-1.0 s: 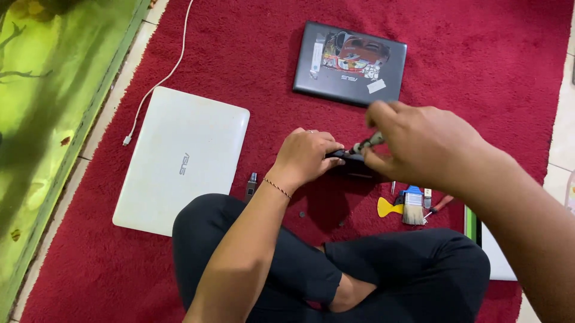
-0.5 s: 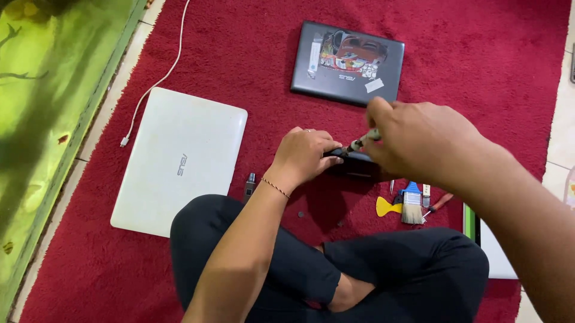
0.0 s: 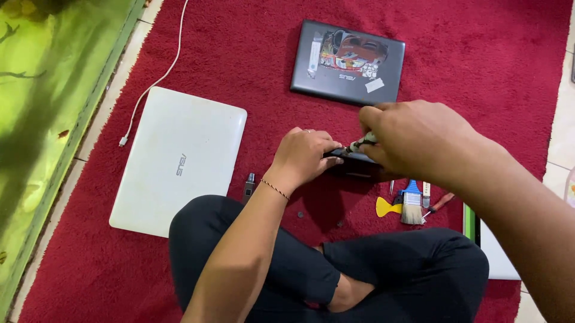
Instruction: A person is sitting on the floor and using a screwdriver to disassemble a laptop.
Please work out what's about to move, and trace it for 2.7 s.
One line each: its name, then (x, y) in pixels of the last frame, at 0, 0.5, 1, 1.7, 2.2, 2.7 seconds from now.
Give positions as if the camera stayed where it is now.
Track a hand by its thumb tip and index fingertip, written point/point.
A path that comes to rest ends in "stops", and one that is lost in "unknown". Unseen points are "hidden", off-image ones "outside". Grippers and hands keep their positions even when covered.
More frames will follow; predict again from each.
black HP laptop: (350, 165) (350, 164) (347, 148) (338, 142) (334, 149) (355, 104)
black and silver screwdriver: (361, 143) (364, 146) (347, 190) stops
left hand: (341, 162)/(338, 150) (339, 160)/(335, 146) (319, 135)/(304, 112) (304, 121)/(295, 102) (299, 138)/(287, 120) (314, 107)/(296, 81)
right hand: (358, 151)/(373, 129) (363, 148)/(391, 142) (356, 195)/(356, 192) (371, 151)/(381, 150) (372, 155)/(382, 152) (388, 114)/(404, 106)

